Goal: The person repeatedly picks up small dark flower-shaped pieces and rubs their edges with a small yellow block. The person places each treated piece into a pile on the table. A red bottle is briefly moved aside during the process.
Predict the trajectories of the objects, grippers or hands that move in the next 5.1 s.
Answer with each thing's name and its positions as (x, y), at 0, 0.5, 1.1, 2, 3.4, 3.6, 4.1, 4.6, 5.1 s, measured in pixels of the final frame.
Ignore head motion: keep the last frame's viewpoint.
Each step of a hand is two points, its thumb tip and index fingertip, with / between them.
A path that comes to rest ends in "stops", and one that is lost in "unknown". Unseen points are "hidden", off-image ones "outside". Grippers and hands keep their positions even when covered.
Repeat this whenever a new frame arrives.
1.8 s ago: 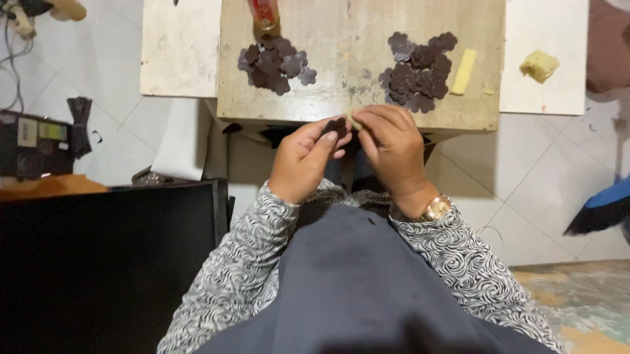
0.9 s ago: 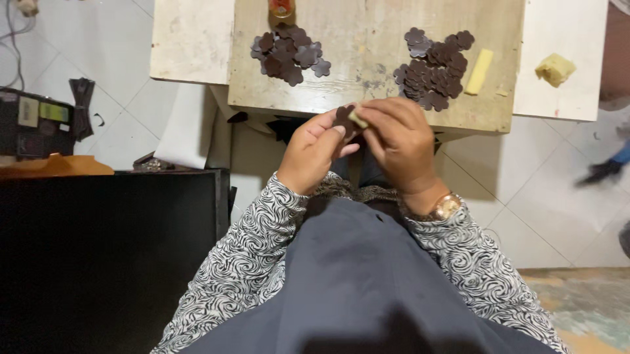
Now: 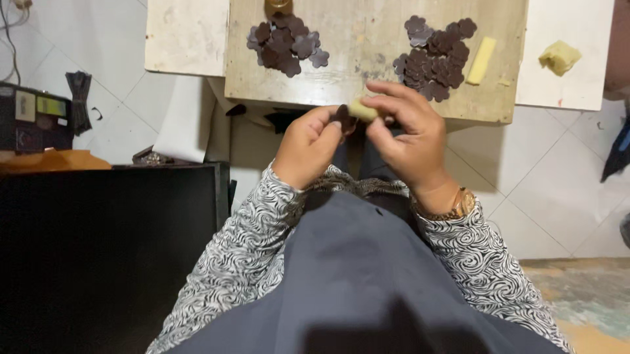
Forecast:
small yellow sponge block: (363, 110) (367, 100) (351, 114) (365, 135) (373, 125) (374, 123) (378, 123) (349, 71) (333, 91)
dark brown flower-shaped piece: (344, 118) (349, 114) (340, 119) (300, 63) hidden hidden hidden hidden hidden
dark brown flower-shaped piece: hidden hidden hidden hidden hidden (381, 64) (346, 81) (342, 92) (320, 95)
left hand: (338, 123)/(353, 116) (347, 122)/(358, 112) (341, 125)/(357, 111) (307, 69)/(296, 58) (395, 72)/(396, 53) (391, 63)/(391, 46) (347, 76)/(341, 77) (333, 92)/(345, 79) (310, 97)/(322, 84)
right hand: (375, 118)/(370, 99) (373, 108)/(371, 90) (366, 121)/(364, 103) (363, 132)/(359, 129) (373, 118)/(369, 114) (375, 115)/(369, 111) (381, 114)/(374, 113) (360, 85)/(361, 62) (341, 98)/(334, 81)

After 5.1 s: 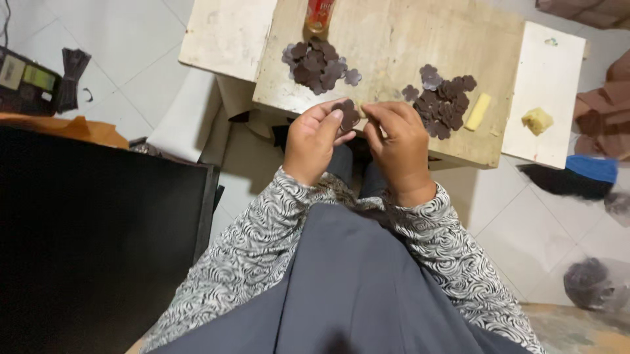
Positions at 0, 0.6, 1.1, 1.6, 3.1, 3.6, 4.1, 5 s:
small yellow sponge block: (364, 111) (377, 113) (370, 121) (371, 127) (387, 117) (383, 129) (358, 124) (366, 128)
dark brown flower-shaped piece: (345, 114) (353, 118) (358, 113) (357, 118) (351, 125) (358, 125) (356, 124) (353, 123)
left hand: (336, 114)/(348, 105) (347, 119)/(358, 107) (353, 114)/(363, 109) (350, 119)/(359, 112) (347, 121)/(351, 116) (357, 129)/(351, 126) (353, 130)/(359, 122) (350, 129)/(358, 118)
right hand: (369, 119)/(367, 103) (380, 123)/(380, 109) (375, 135)/(380, 122) (375, 130)/(382, 121) (392, 124)/(394, 111) (376, 135)/(385, 128) (368, 135)/(368, 117) (369, 145)/(370, 134)

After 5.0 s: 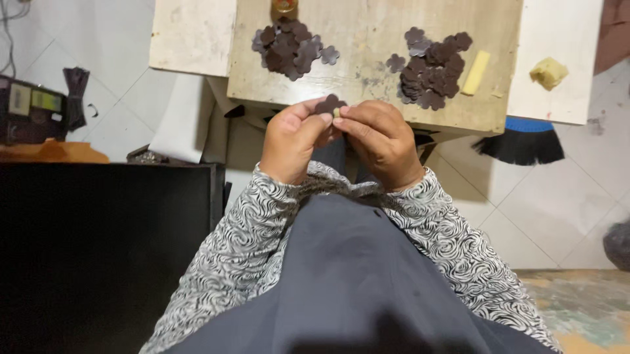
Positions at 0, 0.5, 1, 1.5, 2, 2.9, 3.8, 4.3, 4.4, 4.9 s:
small yellow sponge block: (338, 113) (345, 106) (352, 98) (339, 117) (334, 123) (361, 102) (365, 102) (350, 106) (334, 117) (340, 119)
left hand: (327, 114)/(335, 101) (325, 118)/(335, 108) (329, 121)/(339, 110) (326, 116)/(341, 106) (328, 118)/(338, 104) (329, 112)/(337, 104) (323, 109)/(328, 95) (326, 108)/(328, 88) (325, 109)/(330, 90) (327, 111)/(336, 98)
right hand: (344, 130)/(341, 119) (352, 118)/(349, 109) (361, 113)/(356, 100) (356, 128)/(350, 116) (340, 142)/(338, 126) (367, 119)/(366, 99) (369, 111)/(373, 88) (361, 123)/(363, 101) (346, 133)/(345, 117) (349, 129)/(347, 120)

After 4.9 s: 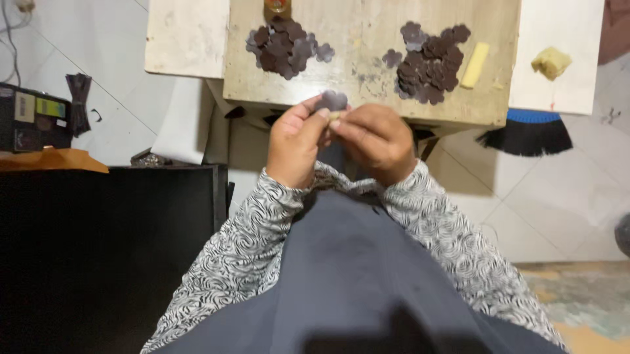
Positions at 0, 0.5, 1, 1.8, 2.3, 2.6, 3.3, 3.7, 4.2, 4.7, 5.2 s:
small yellow sponge block: (336, 118) (357, 102) (384, 94) (338, 113) (353, 110) (341, 118) (338, 114) (373, 99) (353, 113) (361, 111) (371, 142)
dark brown flower-shaped piece: (332, 103) (339, 117) (342, 123) (333, 121) (342, 123) (335, 121) (333, 121) (337, 121) (339, 129) (341, 122) (326, 136)
left hand: (323, 111)/(332, 97) (328, 119)/(340, 110) (332, 125)/(341, 118) (330, 126)/(342, 111) (336, 130)/(345, 117) (326, 125)/(343, 113) (328, 123)/(342, 110) (320, 126)/(341, 110) (332, 125)/(342, 119) (335, 129)/(337, 102) (327, 129)/(334, 119)
right hand: (345, 128)/(342, 119) (358, 113)/(358, 97) (382, 101)/(377, 86) (352, 124)/(347, 107) (358, 116)/(354, 100) (349, 123)/(343, 107) (353, 128)/(347, 112) (383, 106)/(378, 91) (361, 122)/(359, 105) (367, 122)/(364, 105) (367, 133)/(363, 128)

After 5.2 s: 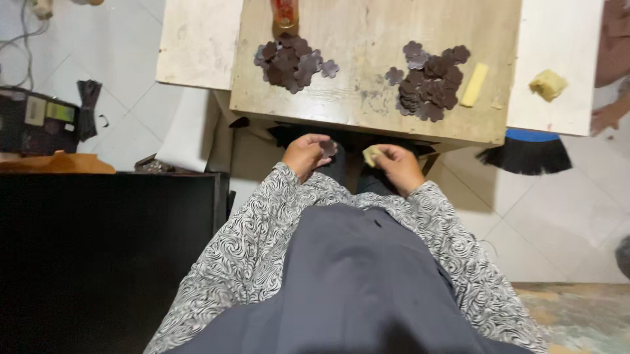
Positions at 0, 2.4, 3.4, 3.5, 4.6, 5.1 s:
dark brown flower-shaped piece: (328, 148) hidden (331, 69) (332, 70) (338, 78) hidden
plastic bottle with red label: (285, 14) outside outside outside (336, 4) (312, 3)
left hand: (330, 141)/(336, 132) (345, 80)/(339, 56) (339, 67)/(338, 60) (339, 67)/(337, 60) (345, 73)/(343, 67) (345, 87)/(340, 73)
right hand: (369, 147)/(365, 142) outside (375, 11)/outside (378, 14)/outside outside unknown

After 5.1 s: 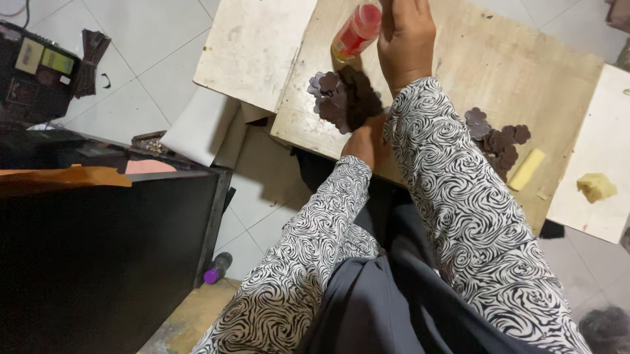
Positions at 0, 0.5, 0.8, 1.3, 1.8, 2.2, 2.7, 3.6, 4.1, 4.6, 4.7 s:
small yellow sponge block: hidden hidden hidden (413, 131) (464, 172) (461, 187) (468, 193) (426, 205) (442, 193) (447, 192) (438, 196)
dark brown flower-shaped piece: hidden hidden hidden (387, 118) (396, 138) (420, 181) (418, 181) (413, 175) (411, 183) (401, 176) (406, 183)
plastic bottle with red label: (391, 46) (365, 39) (348, 34) (353, 39) stops
left hand: (391, 130)/(389, 113) (392, 134)/(394, 104) (394, 131)/(397, 108) (393, 119)/(395, 110) (399, 131)/(400, 113) (414, 178)/(426, 163) (410, 181)/(423, 162) (407, 180)/(410, 145) (404, 185)/(407, 149) (394, 182)/(395, 146) (400, 185)/(403, 148)

